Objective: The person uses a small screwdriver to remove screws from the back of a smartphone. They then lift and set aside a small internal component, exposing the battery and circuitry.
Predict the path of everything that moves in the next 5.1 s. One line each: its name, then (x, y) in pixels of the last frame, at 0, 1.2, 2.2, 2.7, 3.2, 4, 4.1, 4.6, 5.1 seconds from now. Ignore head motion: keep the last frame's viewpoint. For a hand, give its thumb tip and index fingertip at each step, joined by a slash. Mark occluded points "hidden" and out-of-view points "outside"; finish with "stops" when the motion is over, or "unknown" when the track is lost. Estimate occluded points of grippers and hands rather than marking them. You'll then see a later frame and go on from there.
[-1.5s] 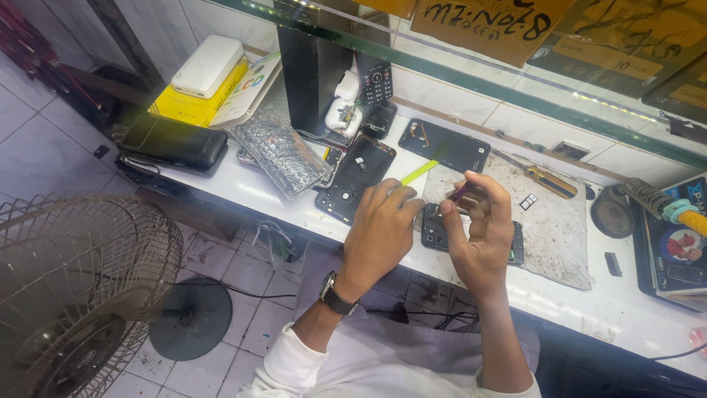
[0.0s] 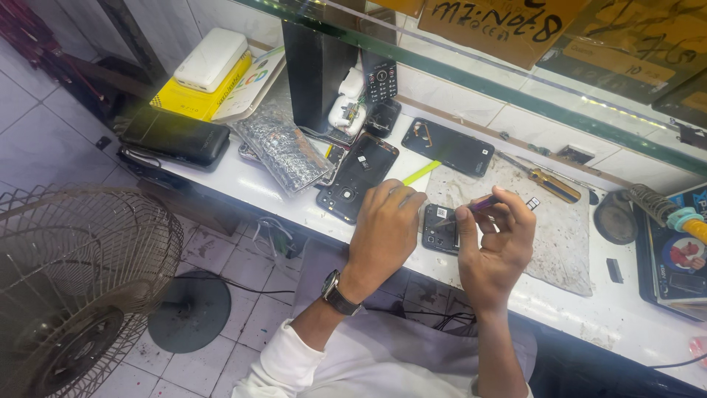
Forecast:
purple precision screwdriver: (482, 205) (465, 205) (476, 200) (470, 200) (469, 200) (472, 196) (458, 192) (418, 177) (415, 173)
right hand: (460, 212)/(495, 190) (451, 223)/(483, 196) (457, 208)/(487, 181) (449, 211)/(477, 182) (457, 214)/(484, 186) (462, 211)/(484, 185) (467, 205)/(476, 182) (466, 192)/(481, 164) (431, 187)/(430, 145)

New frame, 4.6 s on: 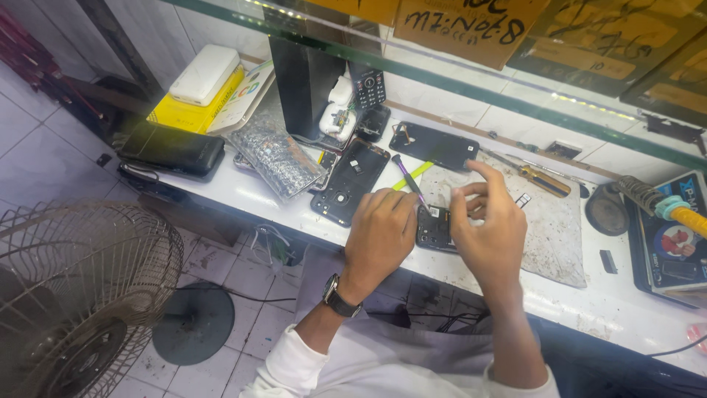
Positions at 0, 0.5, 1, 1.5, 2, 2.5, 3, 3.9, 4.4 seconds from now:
purple precision screwdriver: (410, 181) (407, 177) (467, 150) (518, 169) (480, 200) (461, 206) (456, 216) (467, 206) (469, 204)
left hand: (413, 210)/(416, 197) (412, 208)/(413, 198) (452, 203)/(448, 196) (423, 189)/(441, 178) (420, 210)/(429, 200) (417, 213)/(426, 200) (418, 214)/(428, 198) (418, 214)/(427, 199) (423, 211)/(431, 198)
right hand: (457, 194)/(470, 166) (424, 191)/(420, 149) (459, 175)/(469, 140) (503, 179)/(521, 158) (465, 215)/(510, 178) (449, 226)/(479, 192) (451, 229)/(468, 205) (452, 222)/(486, 196) (453, 225)/(485, 196)

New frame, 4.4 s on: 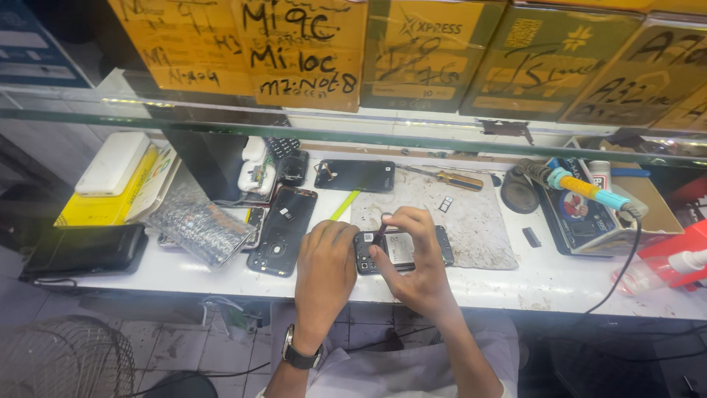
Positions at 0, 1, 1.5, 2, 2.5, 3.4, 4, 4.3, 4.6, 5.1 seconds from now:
purple precision screwdriver: (381, 230) (384, 237) (391, 231) (391, 234) (390, 231) (407, 224) (444, 214) (463, 211) (453, 218) (442, 221)
left hand: (351, 245)/(356, 231) (350, 246)/(354, 230) (350, 245)/(355, 231) (348, 243)/(349, 220) (350, 242)/(349, 220) (352, 241)/(354, 226) (376, 220)/(368, 216) (386, 303)/(393, 290) outside outside
right hand: (376, 252)/(390, 220) (379, 253)/(396, 224) (384, 246)/(403, 216) (385, 248)/(404, 219) (385, 245)/(404, 217) (399, 235)/(428, 209) (437, 220)/(477, 199) (456, 216)/(496, 199) (444, 220)/(483, 203) (436, 228)/(473, 210)

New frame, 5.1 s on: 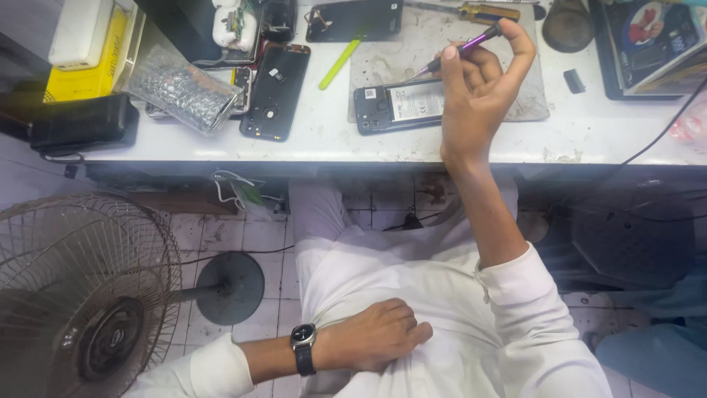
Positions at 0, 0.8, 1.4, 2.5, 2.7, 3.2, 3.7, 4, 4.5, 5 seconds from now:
purple precision screwdriver: (458, 51) (405, 63) (394, 62) (398, 66) (394, 69) (399, 67) (398, 69) (403, 57) stops
left hand: (402, 352)/(419, 338) (347, 89)/(341, 74) (345, 84)/(329, 72) (336, 88)/(324, 71) (334, 89)/(322, 70) (335, 88)/(325, 71) stops
right hand: (450, 61)/(502, 31) (391, 79)/(418, 39) (390, 84)/(406, 36) (391, 81)/(414, 36) (398, 80)/(415, 33) (403, 70)/(419, 32) (406, 75)/(423, 31) (403, 69)/(423, 27) (396, 76)/(415, 28) (397, 74)/(415, 28)

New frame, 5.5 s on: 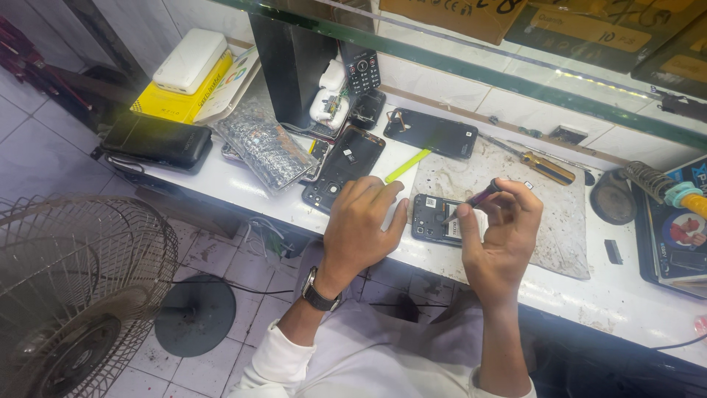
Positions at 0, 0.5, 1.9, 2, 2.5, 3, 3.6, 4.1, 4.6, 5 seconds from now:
purple precision screwdriver: (476, 200) (496, 203) (523, 211) (524, 210) (488, 202) (479, 199) (465, 193) (462, 196) (461, 195) (466, 191)
left hand: (404, 203)/(400, 188) (418, 208)/(410, 190) (432, 181)/(431, 179) (424, 186)/(431, 177) (406, 200)/(413, 180) stops
right hand: (468, 210)/(502, 182) (480, 213)/(530, 190) (516, 208)/(572, 201) (510, 209)/(569, 202) (465, 205)/(521, 189) (456, 205)/(508, 189) (447, 204)/(484, 175) (455, 206)/(487, 175) (459, 201)/(489, 174) (466, 200)/(493, 172)

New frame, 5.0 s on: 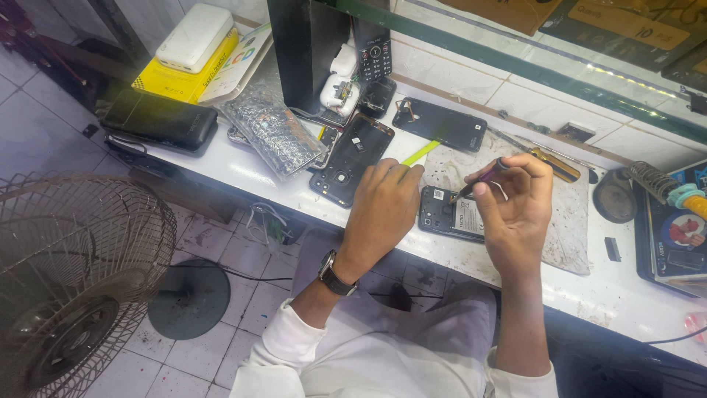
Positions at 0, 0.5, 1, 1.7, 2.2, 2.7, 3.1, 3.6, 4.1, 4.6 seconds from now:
purple precision screwdriver: (478, 181) (482, 182) (480, 183) (483, 183) (474, 181) (479, 183) (474, 187) (476, 188) (485, 179) (526, 179)
left hand: (418, 186)/(421, 169) (418, 186)/(421, 168) (418, 186)/(421, 168) (417, 189)/(420, 166) (415, 189)/(420, 168) (413, 190)/(418, 167) (414, 189)/(420, 168) (414, 190)/(420, 166) (418, 189)/(422, 170) (435, 181)/(434, 178)
right hand: (478, 190)/(507, 162) (477, 188)/(511, 159) (480, 187)/(508, 164) (473, 189)/(511, 164) (462, 193)/(495, 164) (468, 190)/(501, 164) (474, 192)/(500, 167) (476, 190)/(501, 166) (477, 186)/(515, 162) (514, 179)/(567, 172)

